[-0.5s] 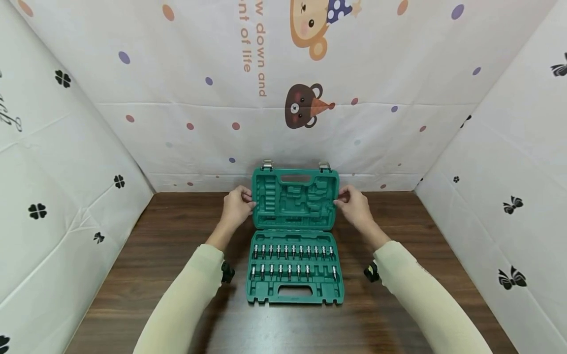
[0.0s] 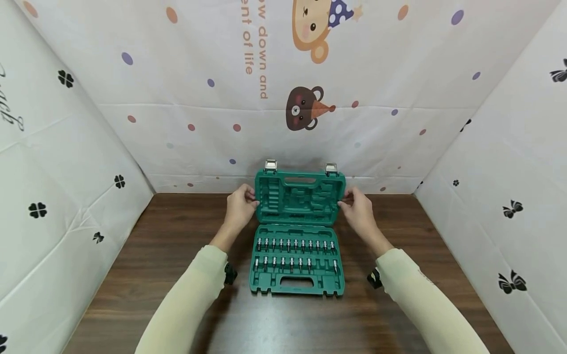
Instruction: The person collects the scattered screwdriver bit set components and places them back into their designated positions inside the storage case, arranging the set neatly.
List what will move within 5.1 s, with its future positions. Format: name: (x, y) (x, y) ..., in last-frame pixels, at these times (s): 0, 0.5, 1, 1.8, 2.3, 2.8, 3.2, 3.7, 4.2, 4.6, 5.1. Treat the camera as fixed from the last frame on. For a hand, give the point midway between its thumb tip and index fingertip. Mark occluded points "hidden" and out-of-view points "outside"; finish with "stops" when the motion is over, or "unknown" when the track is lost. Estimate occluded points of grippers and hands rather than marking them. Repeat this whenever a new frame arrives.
left hand: (257, 199) (258, 199) (258, 201) (259, 203) (259, 207) (259, 214) (259, 216) (259, 226) (260, 229) (262, 235) (262, 240)
right hand: (344, 200) (346, 202) (345, 201) (351, 204) (352, 209) (351, 216) (348, 218) (346, 227) (343, 230) (340, 236) (338, 243)

